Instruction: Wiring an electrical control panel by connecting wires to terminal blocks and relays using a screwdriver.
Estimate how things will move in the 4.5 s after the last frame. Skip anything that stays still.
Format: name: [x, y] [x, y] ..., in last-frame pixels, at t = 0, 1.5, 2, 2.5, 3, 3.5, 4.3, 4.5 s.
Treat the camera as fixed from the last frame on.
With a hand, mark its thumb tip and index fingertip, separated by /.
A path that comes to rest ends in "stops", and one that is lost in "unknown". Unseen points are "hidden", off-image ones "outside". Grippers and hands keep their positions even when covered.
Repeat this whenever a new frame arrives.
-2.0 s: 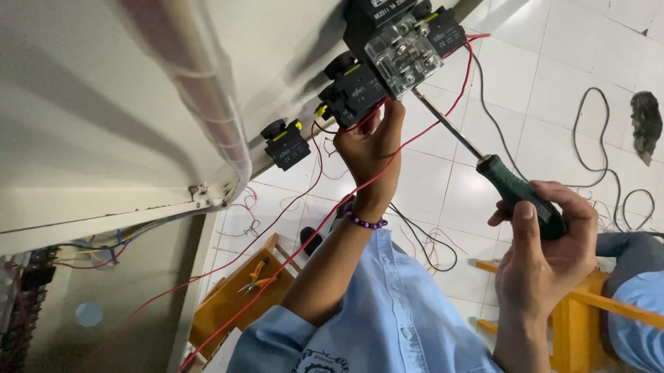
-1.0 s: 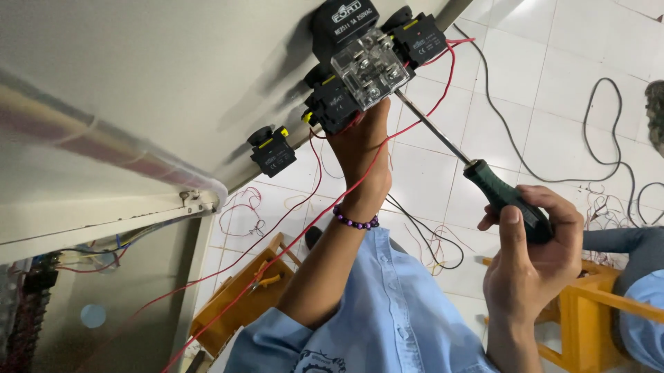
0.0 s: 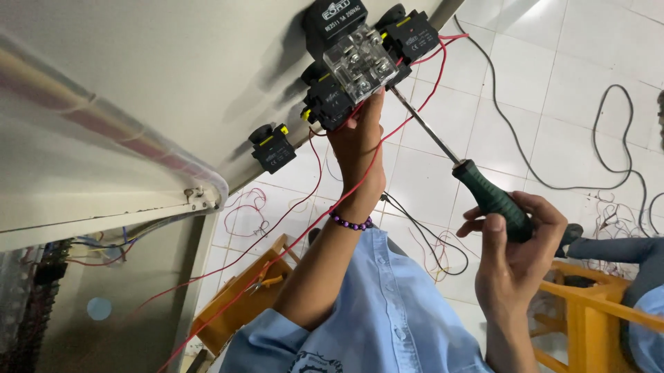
green-handled screwdriver: [465, 171] [461, 177] [458, 180] [461, 183] [455, 187] [452, 192] stops
long red panel wire: [285, 217] [292, 216] [292, 221] stops
left hand: [376, 94]/[366, 83] [386, 83]/[371, 119] [388, 87]/[375, 125] [388, 90]/[380, 129] [390, 93]/[382, 133] [393, 98]/[382, 130] stops
right hand: [502, 218]/[520, 201] [497, 234]/[510, 222] [494, 236]/[506, 219] [502, 238]/[510, 220] [487, 242]/[494, 226] [484, 248]/[496, 232] [486, 241]/[483, 225] [491, 242]/[487, 228]

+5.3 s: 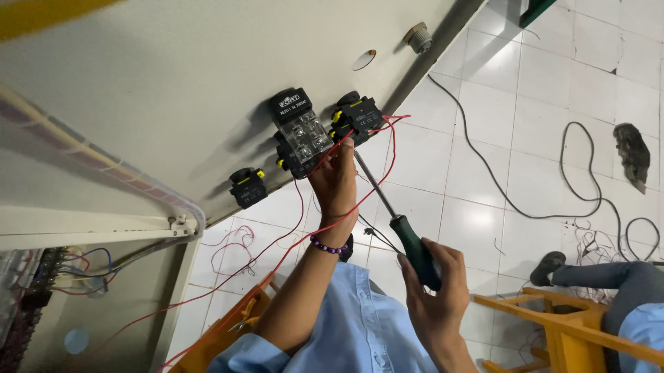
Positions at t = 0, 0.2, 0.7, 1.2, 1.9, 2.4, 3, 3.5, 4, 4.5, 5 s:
green-handled screwdriver: [398, 222] [399, 221] [398, 222] [396, 224] [396, 223] [394, 228] [392, 228] [396, 230] [397, 230] [428, 253] [359, 249]
long red panel wire: [267, 248] [266, 249] [266, 250] [266, 250] [267, 249] [267, 250] [268, 249] [268, 250] [268, 250] [269, 248] [291, 247]
left hand: [347, 143]/[340, 158] [347, 143]/[343, 154] [347, 144]/[339, 166] [346, 145]/[343, 156] [346, 146]/[335, 169] [346, 146]/[338, 166] [347, 148]/[342, 167] [348, 148]/[341, 172] [347, 146]/[345, 150] [349, 151]/[348, 143] [291, 253]/[294, 257]
right hand: [405, 261]/[428, 244] [431, 244]/[412, 264] [415, 246]/[408, 248] [395, 253]/[403, 240] [418, 234]/[387, 245] [409, 240]/[386, 247] [395, 247]/[389, 242] [414, 241]/[383, 247] [421, 239]/[393, 248] [430, 274]/[417, 265] [368, 285]/[360, 266]

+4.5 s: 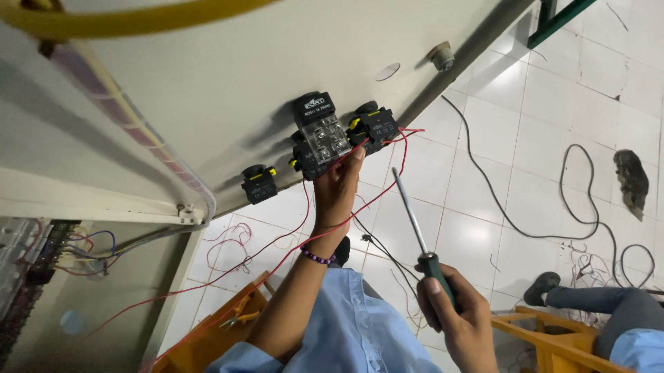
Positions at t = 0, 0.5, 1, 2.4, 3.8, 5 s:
green-handled screwdriver: [427, 258] [364, 246] [285, 236] [225, 263] [364, 260] [410, 272]
long red panel wire: [272, 242] [290, 249] [230, 347] outside outside [254, 301]
left hand: [357, 153]/[357, 145] [293, 248]/[296, 252] [242, 339]/[245, 342] outside outside [360, 219]/[362, 197]
right hand: [428, 279]/[416, 269] [371, 281]/[363, 264] [294, 272]/[298, 266] [234, 306]/[244, 304] [349, 291]/[347, 269] [415, 304]/[405, 273]

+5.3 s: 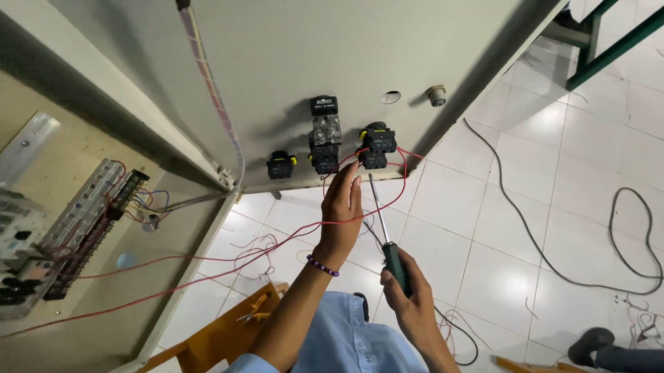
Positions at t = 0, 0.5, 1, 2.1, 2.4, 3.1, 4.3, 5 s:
green-handled screwdriver: [389, 247] [390, 235] [385, 217] [384, 208] [383, 211] [386, 214] [408, 227] [452, 267]
left hand: [357, 183]/[357, 164] [360, 178]/[367, 154] [357, 166]/[365, 142] [354, 162]/[363, 136] [355, 163]/[363, 139] [351, 166]/[365, 140] [355, 180]/[362, 175] [378, 164]/[385, 177]
right hand: [385, 271]/[386, 251] [396, 254]/[386, 243] [382, 238]/[392, 218] [384, 229]/[388, 211] [380, 235]/[394, 216] [391, 249]/[403, 239] [419, 265]/[436, 262] [467, 296]/[487, 295]

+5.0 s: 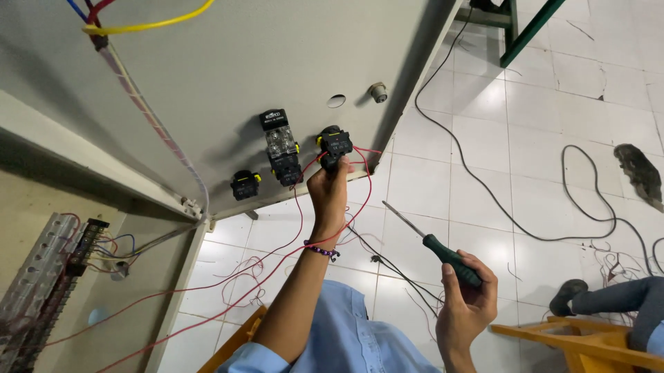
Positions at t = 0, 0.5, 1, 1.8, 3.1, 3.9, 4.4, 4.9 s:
green-handled screwdriver: [430, 241] [477, 263] [449, 261] [458, 289] [382, 268] [260, 280] [265, 265] [286, 288]
short red wire piece: [225, 286] [225, 286] [225, 286] [225, 286] [225, 286] [225, 286] [250, 274] [256, 287]
left hand: [343, 159]/[352, 170] [343, 171]/[352, 179] [321, 279]/[332, 282] outside [334, 327]/[332, 316] unknown
right hand: [449, 266]/[466, 260] [500, 267]/[526, 265] [472, 252]/[479, 242] [461, 301]/[465, 296] [361, 282]/[365, 282] [265, 282]/[256, 280] [253, 270]/[249, 268] [265, 291]/[260, 286]

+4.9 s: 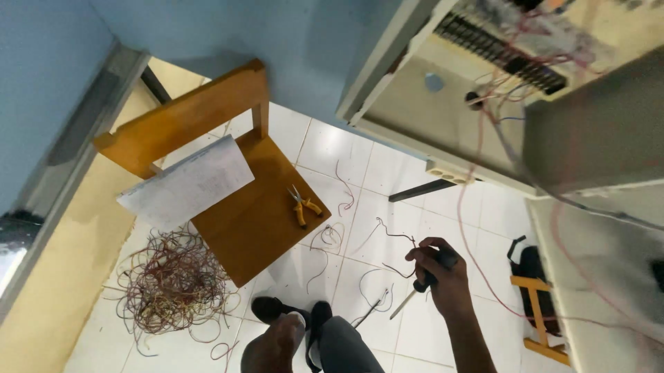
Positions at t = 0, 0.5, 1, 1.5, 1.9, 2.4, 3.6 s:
green-handled screwdriver: [420, 285] outside outside [310, 296] outside outside outside
short red wire piece: [399, 236] [396, 306] [325, 289] [158, 330] [131, 293] [184, 277] outside
right hand: [415, 256]/[422, 251] [411, 360]/[439, 346] [367, 353]/[386, 325] [291, 290]/[301, 287] [326, 347]/[331, 354] outside outside

